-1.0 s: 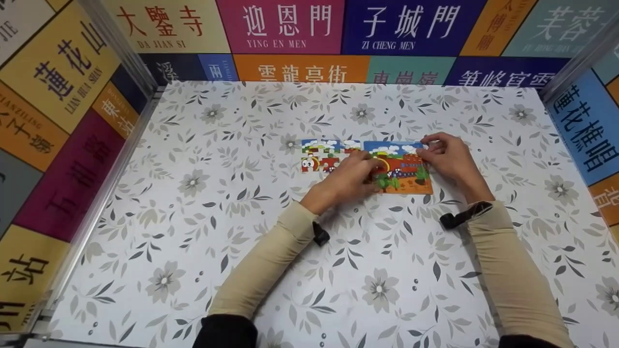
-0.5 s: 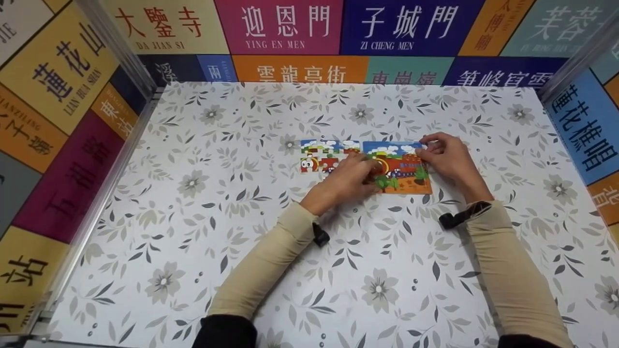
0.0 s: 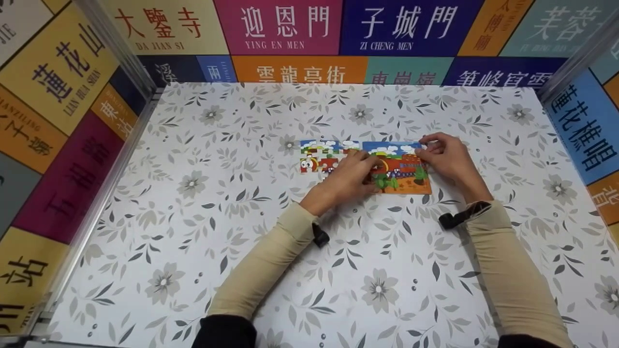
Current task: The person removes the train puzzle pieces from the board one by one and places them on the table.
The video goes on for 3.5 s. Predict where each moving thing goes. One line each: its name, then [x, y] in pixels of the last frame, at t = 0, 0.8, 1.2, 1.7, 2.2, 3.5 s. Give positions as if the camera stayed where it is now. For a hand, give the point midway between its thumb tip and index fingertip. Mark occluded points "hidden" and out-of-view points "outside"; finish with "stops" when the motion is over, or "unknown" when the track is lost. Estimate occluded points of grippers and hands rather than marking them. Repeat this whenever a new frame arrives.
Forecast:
green and orange jigsaw piece: [380, 180] [378, 175] [367, 168] [344, 163] [326, 167] [306, 186]
left hand: [387, 174] [386, 171] [375, 161] [350, 155] [331, 159] [313, 182]

